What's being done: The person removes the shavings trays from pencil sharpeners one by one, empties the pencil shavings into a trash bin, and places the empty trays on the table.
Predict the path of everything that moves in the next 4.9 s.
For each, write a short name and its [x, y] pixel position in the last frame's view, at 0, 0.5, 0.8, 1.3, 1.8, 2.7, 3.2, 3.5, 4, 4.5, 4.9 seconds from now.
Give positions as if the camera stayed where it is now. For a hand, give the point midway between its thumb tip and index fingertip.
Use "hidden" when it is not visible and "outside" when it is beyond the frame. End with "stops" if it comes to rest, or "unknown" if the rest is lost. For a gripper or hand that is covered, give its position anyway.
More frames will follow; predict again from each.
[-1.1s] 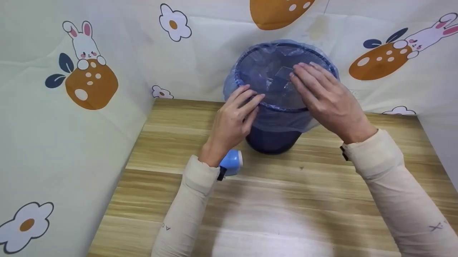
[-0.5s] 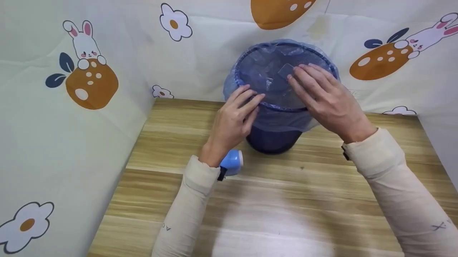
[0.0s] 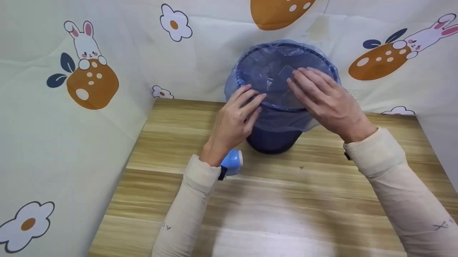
clear plastic shavings tray: [291, 79] [303, 75] [305, 76] [313, 82] [322, 85] [342, 92] [355, 100] [358, 106] [353, 116] [340, 128] [328, 139]
left hand: [261, 104] [260, 104] [260, 102] [259, 102] [255, 106] [250, 116] [244, 120] [243, 121] [241, 123] stops
right hand: [294, 88] [306, 82] [309, 84] [317, 88] [327, 92] [348, 99] [358, 106] [361, 113] [354, 123] [342, 133] [331, 145]

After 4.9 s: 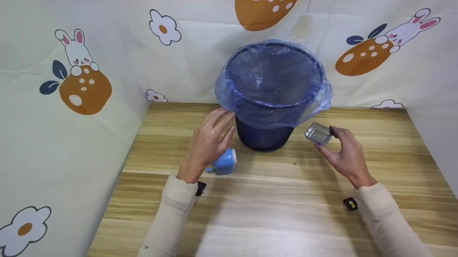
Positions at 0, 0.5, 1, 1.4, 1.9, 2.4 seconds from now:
clear plastic shavings tray: [318, 134] [308, 147] [302, 155] [300, 159] stops
right hand: [322, 139] [311, 151] [304, 158] [301, 161] [301, 163] [304, 164]

